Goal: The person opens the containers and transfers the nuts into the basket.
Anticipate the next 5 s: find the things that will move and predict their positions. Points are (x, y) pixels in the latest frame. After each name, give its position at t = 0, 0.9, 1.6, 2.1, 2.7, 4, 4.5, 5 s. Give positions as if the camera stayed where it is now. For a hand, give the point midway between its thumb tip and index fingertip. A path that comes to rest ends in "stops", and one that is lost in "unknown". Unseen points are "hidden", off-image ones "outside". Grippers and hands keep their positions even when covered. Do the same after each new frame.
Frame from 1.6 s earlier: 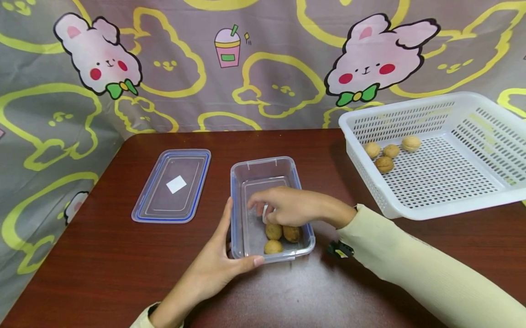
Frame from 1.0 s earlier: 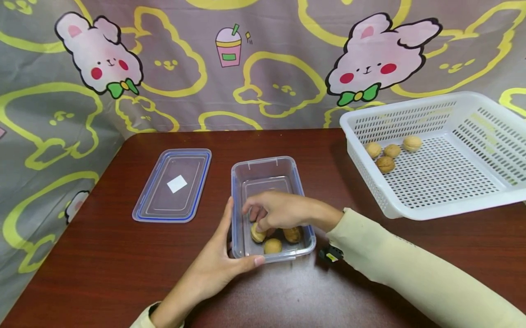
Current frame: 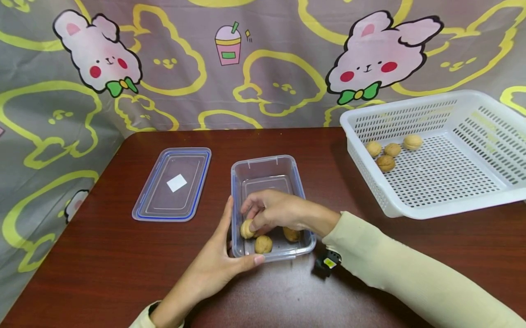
light tan walnut: (247, 229) (245, 215) (266, 189) (321, 142) (391, 101) (406, 150) (408, 162) (403, 162)
right hand: (245, 224) (240, 217) (262, 190) (317, 139) (393, 100) (406, 147) (408, 159) (404, 161)

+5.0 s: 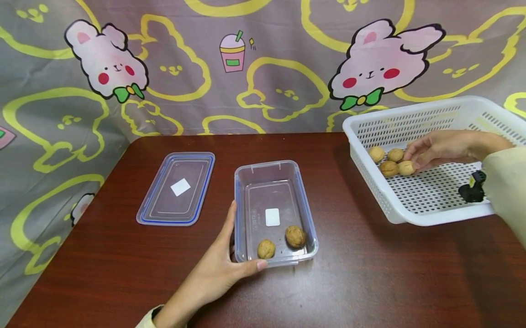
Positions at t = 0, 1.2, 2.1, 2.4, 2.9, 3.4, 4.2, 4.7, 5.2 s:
right hand: (408, 166) (403, 132) (350, 169) (326, 187) (281, 220) (264, 239) (263, 254) stops

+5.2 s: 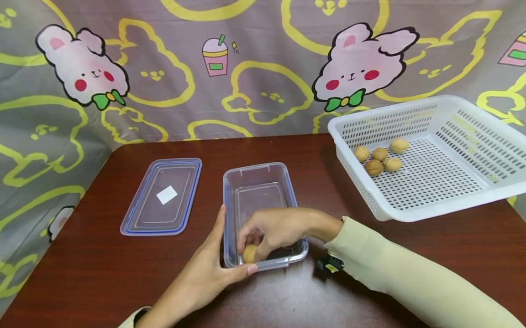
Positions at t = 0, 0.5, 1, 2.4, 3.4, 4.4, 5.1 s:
light tan walnut: (251, 253) (260, 237) (303, 204) (405, 132) (409, 156) (405, 158) (404, 160)
right hand: (250, 261) (257, 244) (299, 206) (405, 128) (409, 152) (403, 158) (414, 141)

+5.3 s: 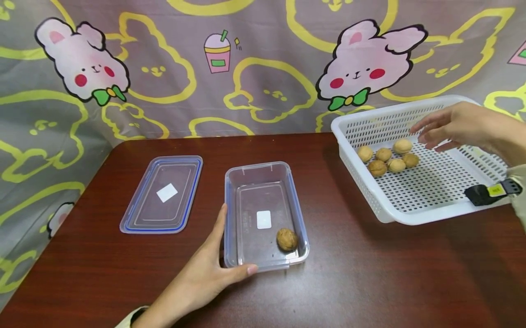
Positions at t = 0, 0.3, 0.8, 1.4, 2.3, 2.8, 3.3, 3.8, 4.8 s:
right hand: (418, 135) (402, 135) (356, 161) (299, 203) (264, 227) (265, 229) (277, 237) (278, 242) (279, 255)

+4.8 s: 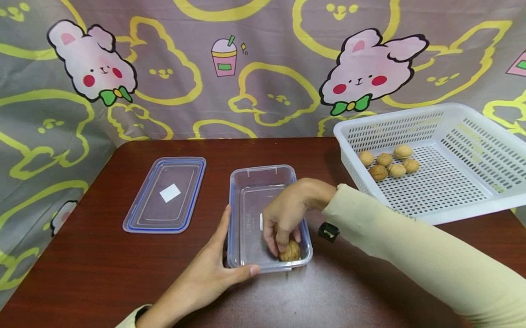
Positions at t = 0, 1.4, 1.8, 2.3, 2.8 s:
dark brown walnut: (289, 251) (302, 203) (357, 160) (409, 136) (425, 138)
right hand: (282, 255) (300, 207) (356, 159) (408, 133) (423, 133)

